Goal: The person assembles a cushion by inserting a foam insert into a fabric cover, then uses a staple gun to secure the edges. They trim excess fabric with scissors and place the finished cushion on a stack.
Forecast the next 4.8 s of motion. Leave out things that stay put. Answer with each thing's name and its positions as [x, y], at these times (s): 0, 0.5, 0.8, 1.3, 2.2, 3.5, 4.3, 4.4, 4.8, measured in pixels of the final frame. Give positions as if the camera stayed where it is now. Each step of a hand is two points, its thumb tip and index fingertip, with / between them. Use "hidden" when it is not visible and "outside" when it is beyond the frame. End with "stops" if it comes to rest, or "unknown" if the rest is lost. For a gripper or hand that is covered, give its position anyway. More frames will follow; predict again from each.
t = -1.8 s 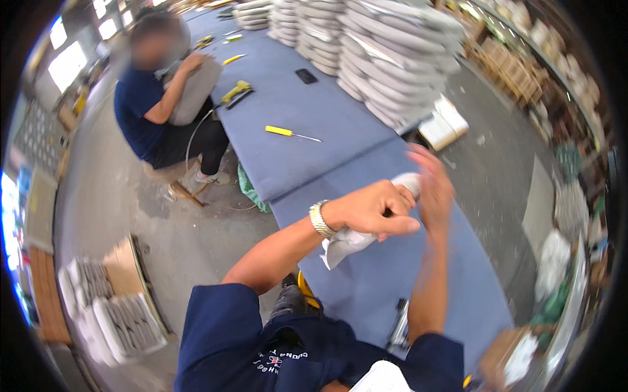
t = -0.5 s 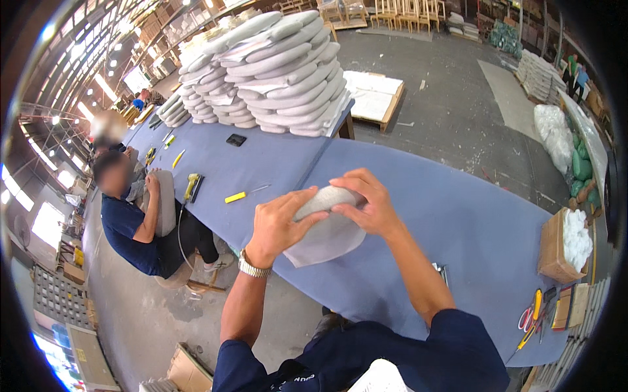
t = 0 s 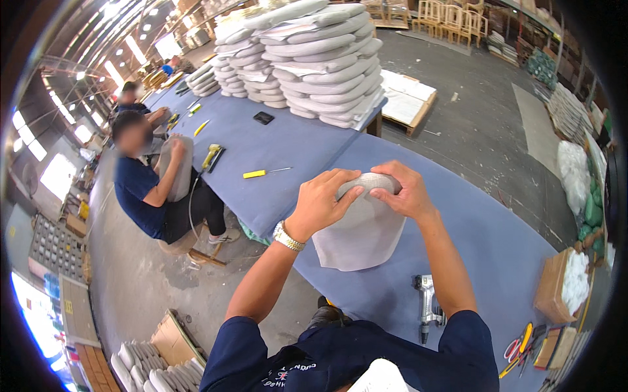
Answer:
gray fabric-covered cushion: [360, 225] [369, 231] [376, 237] [363, 235] [375, 247] [286, 264] [334, 271] [345, 278] [388, 295]
left hand: [361, 190]/[357, 177] [378, 203]/[368, 195] [389, 230]/[385, 205] [365, 227]/[365, 194] [370, 237]/[368, 216] [245, 275]/[243, 247] [304, 255]/[304, 221] [330, 259]/[327, 226] [405, 279]/[410, 243]
right hand: [371, 191]/[376, 170] [393, 192]/[397, 186] [413, 204]/[409, 198] [370, 225]/[376, 191] [383, 198]/[380, 213] [361, 241]/[357, 249] [389, 302]/[388, 299] [385, 313]/[387, 311] [414, 305]/[427, 295]

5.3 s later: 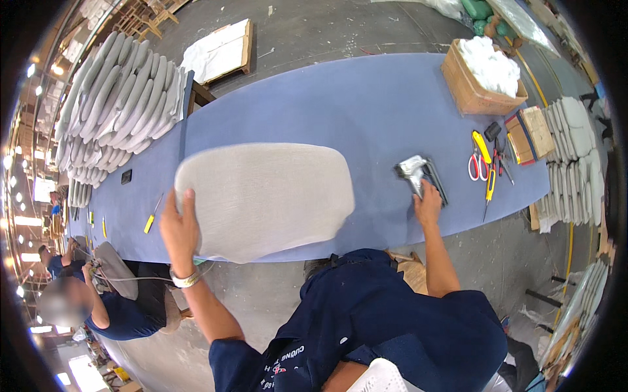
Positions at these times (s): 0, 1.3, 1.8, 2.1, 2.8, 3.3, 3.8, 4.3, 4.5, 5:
gray fabric-covered cushion: [263, 200] [308, 200] [319, 206] [334, 201] [325, 203] [328, 203] [322, 198] [315, 189] [316, 185] [315, 168]
left hand: [196, 195]/[181, 191] [262, 243]/[262, 240] [282, 253]/[300, 264] [301, 251]/[319, 265] [318, 231]/[326, 227] [316, 186]/[303, 174] [296, 146]/[288, 135] [292, 144]/[291, 133] [291, 137]/[295, 129] [297, 122]/[300, 115]
right hand: [413, 196]/[421, 180] [348, 174]/[339, 176] [351, 169]/[350, 173] [354, 182]/[352, 180] [333, 206]/[335, 192] [327, 181]/[326, 159] [326, 188]/[328, 166] [321, 188]/[325, 164] [321, 184]/[327, 161] [321, 166]/[327, 146]

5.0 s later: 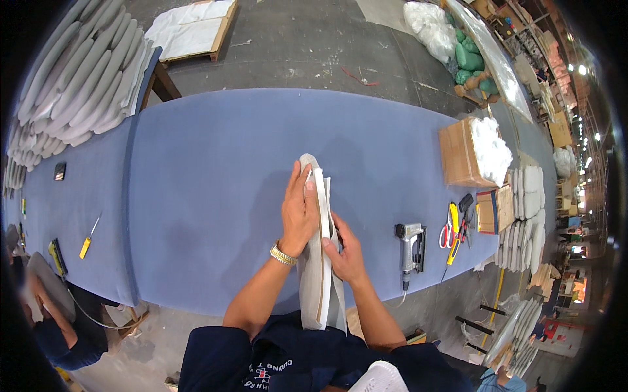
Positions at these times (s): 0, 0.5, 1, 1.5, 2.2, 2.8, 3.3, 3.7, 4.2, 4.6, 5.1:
gray fabric-covered cushion: [319, 242] [317, 237] [319, 238] [321, 236] [324, 239] [326, 237] [324, 236] [320, 233] [319, 229] [320, 233] [325, 228]
left hand: [310, 182]/[309, 167] [313, 181]/[310, 165] [314, 183]/[310, 164] [315, 183]/[313, 165] [316, 181]/[313, 163] [322, 181]/[316, 161] [317, 179]/[310, 161] [304, 164]/[306, 156] [308, 171]/[304, 156] stops
right hand: [324, 240]/[331, 212] [324, 232]/[332, 207] [327, 229]/[332, 207] [314, 155]/[308, 145] [320, 156]/[306, 153] [329, 167]/[317, 157] [319, 163]/[315, 160] [317, 152]/[317, 151] [315, 155]/[312, 157] [316, 149]/[315, 151] [324, 152]/[322, 156]

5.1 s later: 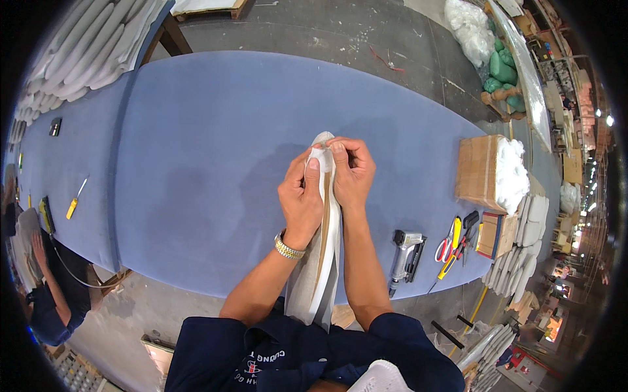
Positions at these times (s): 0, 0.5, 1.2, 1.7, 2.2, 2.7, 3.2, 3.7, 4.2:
gray fabric-covered cushion: [320, 230] [322, 229] [326, 214] [337, 238] [340, 239] [351, 234] [354, 223] [347, 218] [345, 222]
silver pneumatic staple gun: [407, 256] [407, 256] [407, 256] [407, 256] [403, 254] [417, 241] [411, 207] [409, 198] [413, 195]
left hand: [312, 159]/[318, 148] [311, 168]/[321, 160] [313, 199]/[324, 197] [351, 146]/[357, 135] [355, 155]/[358, 132] [355, 174]/[359, 143] [364, 190]/[370, 146] [367, 189]/[375, 147] [384, 148]/[372, 170]
right hand: [336, 142]/[333, 146] [339, 149]/[334, 153] [349, 177]/[342, 184] [354, 177]/[353, 177] [384, 253]/[405, 244] [405, 242]/[412, 232] [405, 224]/[405, 179] [412, 217]/[397, 172] [407, 208]/[398, 168]

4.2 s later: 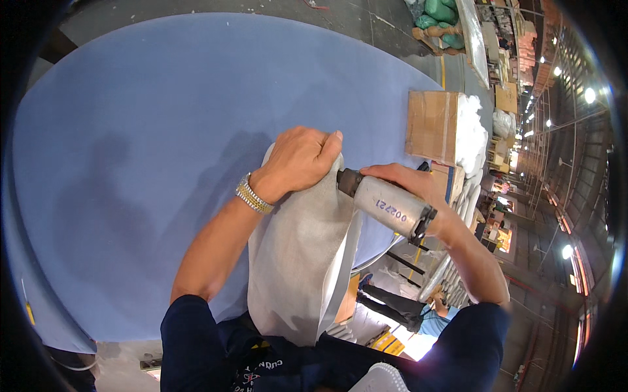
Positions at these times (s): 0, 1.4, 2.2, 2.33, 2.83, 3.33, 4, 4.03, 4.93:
gray fabric-covered cushion: [303, 240] [290, 247] [313, 376] outside [300, 360] [250, 307] [279, 242] [279, 240] [270, 258]
silver pneumatic staple gun: [387, 204] [350, 194] [353, 204] stops
left hand: [337, 136]/[321, 161] [285, 102]/[297, 133] outside outside [291, 387]/outside [277, 371]/[252, 361] [298, 305]/[268, 306] [299, 307]/[268, 307] [282, 192]/[234, 171]
right hand: [380, 220]/[365, 170] [349, 218]/[356, 195] [332, 337]/[358, 313] [358, 347]/[374, 328] [348, 280]/[342, 256] [267, 241]/[261, 237] [289, 176]/[283, 164] [284, 172]/[279, 162] [278, 168]/[265, 177]

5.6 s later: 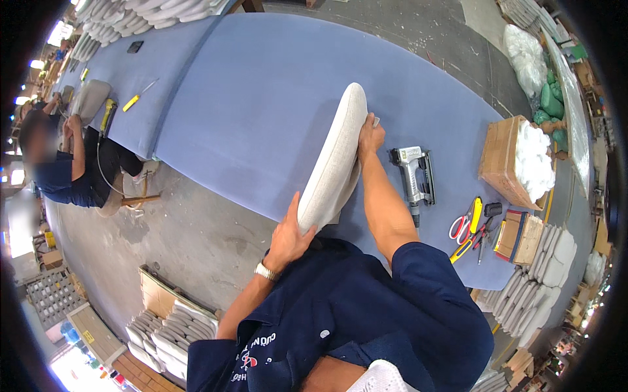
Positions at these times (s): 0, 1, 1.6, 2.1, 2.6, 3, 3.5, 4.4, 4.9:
gray fabric-covered cushion: [336, 162] [345, 164] [312, 125] [292, 153] [285, 167] [268, 168] [257, 194] [312, 167] [317, 157]
left hand: [316, 225]/[295, 190] [343, 204]/[325, 160] [301, 165]/[282, 122] [255, 182]/[227, 136] [211, 101]/[228, 109] [139, 139]/[166, 139] [132, 199]/[157, 192] [300, 56]/[313, 63] [281, 207]/[284, 201]
right hand: [371, 113]/[366, 121] [358, 164]/[346, 174] [360, 123]/[342, 128] [322, 190]/[315, 173] [300, 208]/[296, 194] [361, 182]/[365, 170] [333, 184]/[335, 161] [315, 249]/[332, 234] [307, 239]/[325, 227]

